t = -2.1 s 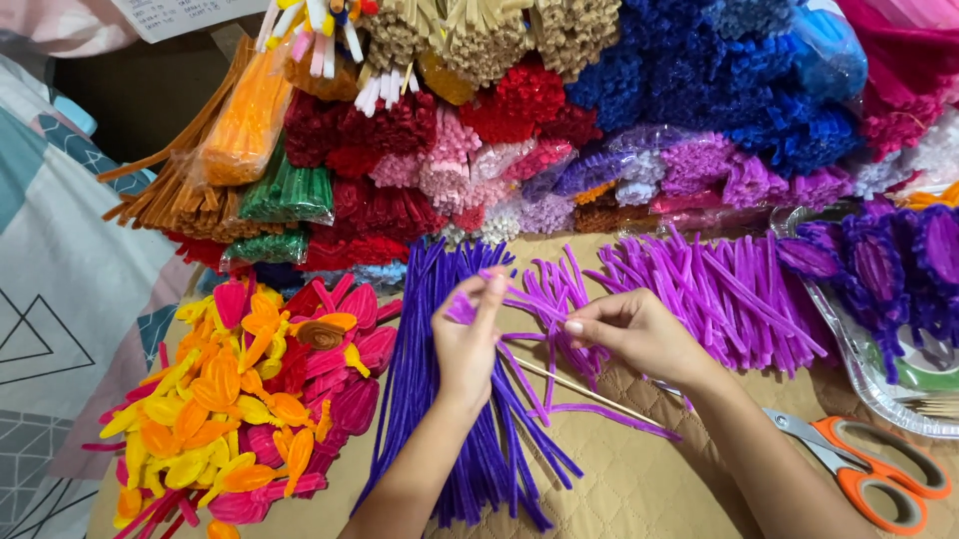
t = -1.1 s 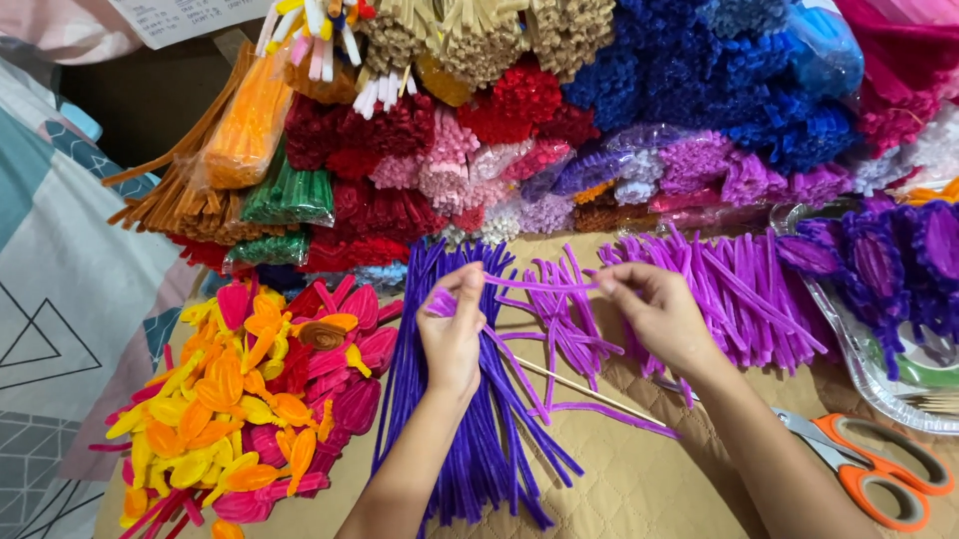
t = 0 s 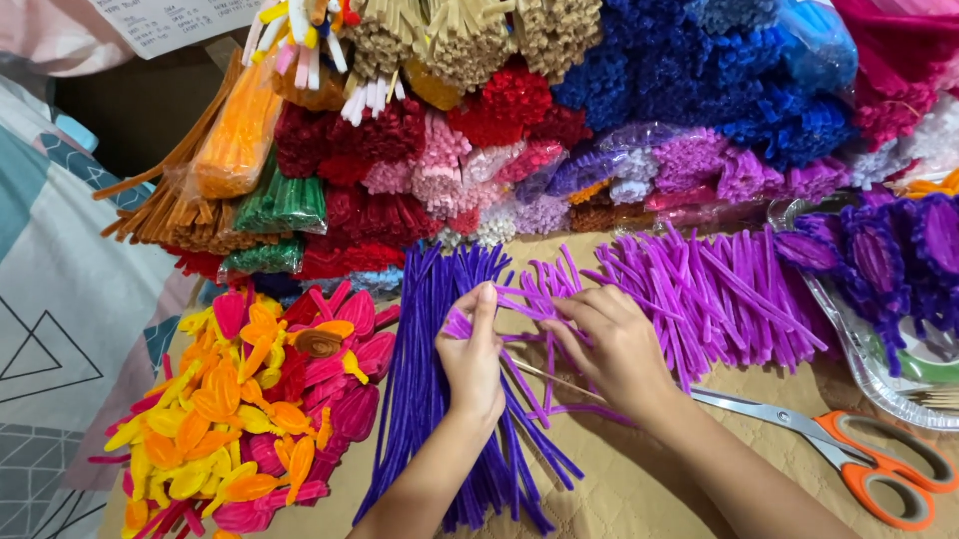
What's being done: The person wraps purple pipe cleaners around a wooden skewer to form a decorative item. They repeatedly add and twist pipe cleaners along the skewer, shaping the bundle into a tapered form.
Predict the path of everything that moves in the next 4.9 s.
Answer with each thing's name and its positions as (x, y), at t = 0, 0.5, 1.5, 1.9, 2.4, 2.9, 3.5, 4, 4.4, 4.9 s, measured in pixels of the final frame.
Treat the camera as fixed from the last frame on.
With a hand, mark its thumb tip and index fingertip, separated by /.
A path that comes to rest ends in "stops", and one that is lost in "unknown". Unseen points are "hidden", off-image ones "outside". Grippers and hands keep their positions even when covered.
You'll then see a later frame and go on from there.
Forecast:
magenta pipe cleaner bundle: (494, 310) (495, 309) (526, 305) (533, 318) (506, 326) (532, 305) (517, 312) (519, 314) (536, 301) (515, 329)
left hand: (492, 292)/(491, 291) (488, 291)/(489, 292) (555, 313)/(546, 311) (564, 321)/(560, 322) (485, 285)/(495, 241) (488, 293)/(506, 269) (539, 305)/(530, 297) (547, 313)/(540, 309) (555, 313)/(549, 315) (478, 286)/(487, 242)
right hand: (550, 324)/(551, 305) (556, 316)/(554, 307) (558, 337)/(548, 332) (571, 313)/(563, 313) (546, 342)/(538, 337) (573, 315)/(567, 319) (553, 327)/(545, 325) (555, 332)/(549, 330) (559, 320)/(553, 321) (536, 352)/(533, 354)

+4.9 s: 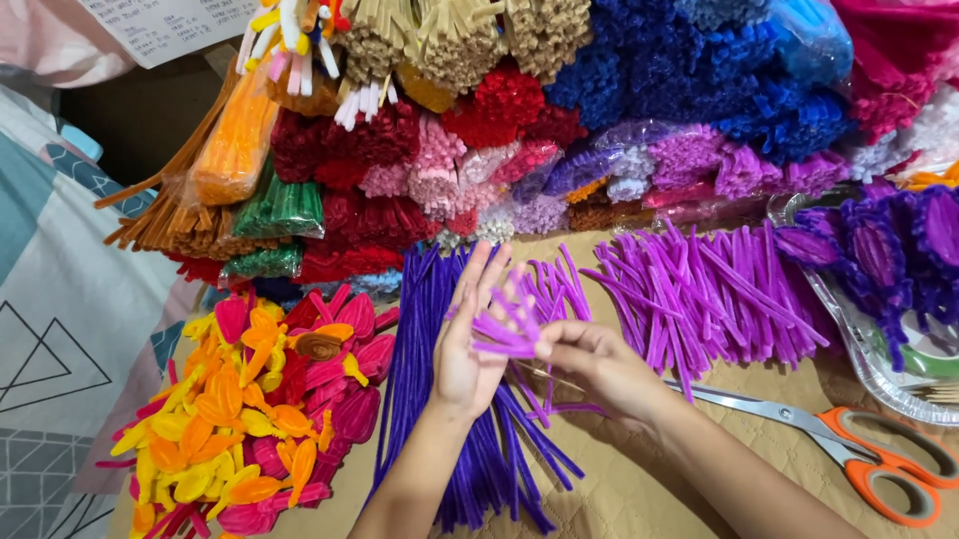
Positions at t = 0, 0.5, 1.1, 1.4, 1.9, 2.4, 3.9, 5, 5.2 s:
magenta pipe cleaner bundle: (512, 329) (517, 319) (512, 308) (505, 310) (509, 312) (510, 313) (487, 390) (493, 278) (470, 286)
dark purple pipe cleaner: hidden hidden hidden hidden hidden hidden hidden (551, 283) (517, 282)
left hand: (474, 287)/(484, 243) (447, 294)/(513, 256) (532, 303)/(517, 294) (520, 301)/(506, 300) (534, 306)/(517, 295) (536, 308)/(518, 297) (512, 412)/(547, 428) (527, 262)/(550, 227) (489, 259)/(517, 230)
right hand: (534, 352)/(531, 354) (545, 339)/(541, 340) (555, 326)/(551, 329) (544, 333)/(540, 336) (547, 330)/(543, 332) (543, 331)/(543, 328) (484, 393)/(515, 385) (572, 307)/(564, 296) (558, 324)/(552, 315)

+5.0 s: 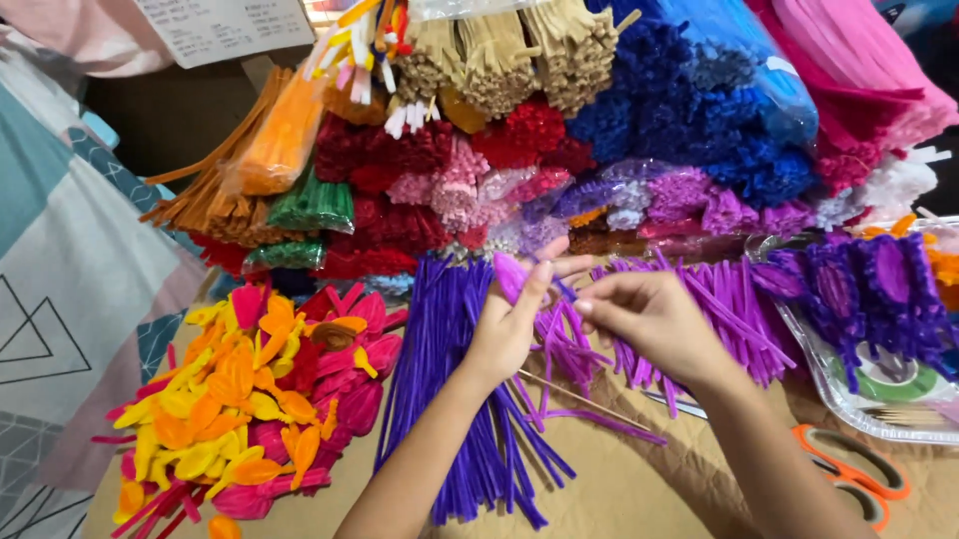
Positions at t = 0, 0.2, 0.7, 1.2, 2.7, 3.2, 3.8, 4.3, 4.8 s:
magenta pipe cleaner bundle: (512, 279) (489, 285) (405, 275) (522, 310) (484, 304) (460, 302) (515, 304) (495, 302) (543, 333)
dark purple pipe cleaner: (563, 287) (530, 287) (522, 260) (575, 375) (573, 325) (546, 323) (557, 352) (526, 305) (574, 371)
left hand: (547, 265)/(566, 238) (510, 261)/(534, 239) (419, 249)/(436, 225) (553, 298)/(565, 285) (507, 276)/(521, 263) (472, 273)/(488, 252) (559, 294)/(573, 291) (524, 285)/(544, 280) (581, 348)/(601, 351)
right hand: (581, 309)/(574, 300) (565, 327)/(559, 318) (644, 273)/(646, 269) (581, 308)/(588, 280) (541, 343)/(563, 300) (544, 336)/(543, 316) (560, 348)/(555, 345) (567, 329)/(570, 316) (601, 304)/(597, 313)

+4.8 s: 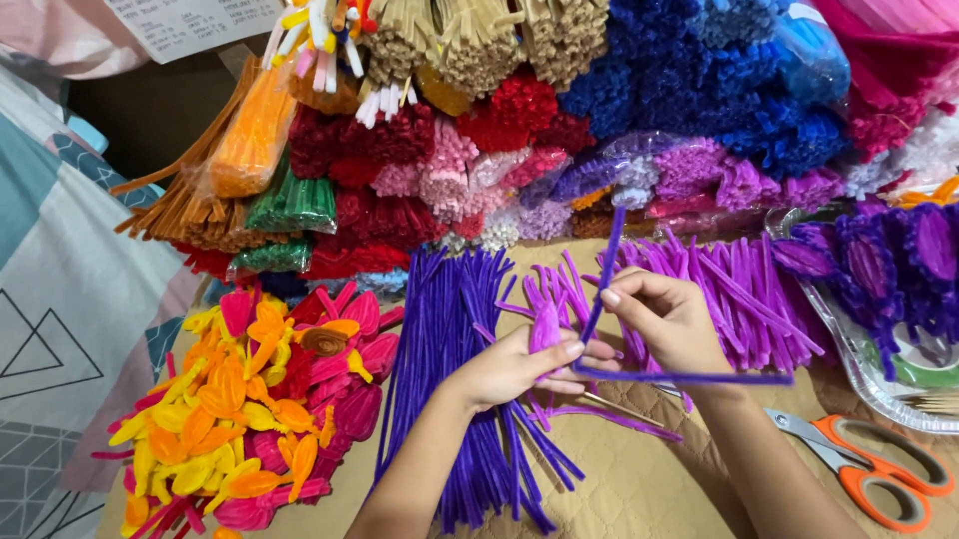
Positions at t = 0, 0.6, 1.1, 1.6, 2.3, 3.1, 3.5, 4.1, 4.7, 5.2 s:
magenta pipe cleaner bundle: (544, 329) (524, 320) (553, 355) (557, 356) (560, 375) (565, 398) (553, 376) (521, 368) (517, 398) (538, 449)
dark purple pipe cleaner: (578, 370) (649, 450) (610, 407) (629, 438) (553, 350) (579, 393) (591, 376) (570, 339) (551, 356) (584, 415)
left hand: (585, 345)/(608, 345) (562, 331)/(582, 322) (576, 379)/(571, 396) (578, 368)/(548, 387) (533, 363)/(521, 380) (556, 406)/(538, 422) (568, 386)/(569, 372) (546, 357)/(542, 359) (541, 358)/(544, 366) (575, 419)/(574, 424)
right hand: (605, 296)/(601, 306) (586, 373)/(586, 387) (566, 349)/(559, 340) (570, 348)/(569, 343) (639, 322)/(647, 290) (585, 400)/(584, 396) (595, 379)/(594, 376) (587, 390)/(580, 393) (593, 414)/(586, 397) (607, 431)/(579, 414)

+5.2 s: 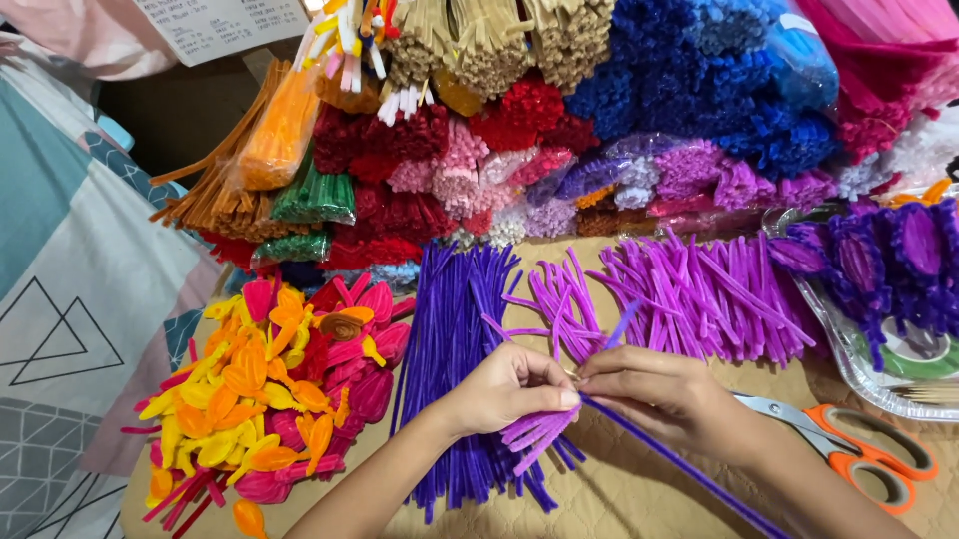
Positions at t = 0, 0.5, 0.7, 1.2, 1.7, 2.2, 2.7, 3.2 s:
magenta pipe cleaner bundle: (541, 427) (547, 405) (550, 396) (518, 331) (524, 321) (526, 330) (552, 362) (565, 373)
dark purple pipe cleaner: (584, 394) (595, 390) (597, 387) (550, 304) (522, 280) (516, 289) (555, 319) (562, 329)
wooden skewer: (577, 377) (577, 377) (577, 377) (577, 377) (577, 377) (580, 393) (579, 306) (550, 337)
left hand: (576, 400)/(575, 405) (586, 392)/(571, 401) (585, 390)/(578, 390) (546, 314)/(547, 312) (525, 300)/(518, 283) (526, 301)/(532, 299) (555, 340)/(556, 327) (561, 332)/(559, 335)
right hand: (605, 406)/(579, 390) (592, 387)/(596, 404) (610, 393)/(590, 380) (720, 265)/(714, 264) (622, 377)/(622, 370) (612, 391)/(613, 409) (656, 304)/(643, 288) (601, 332)/(595, 324)

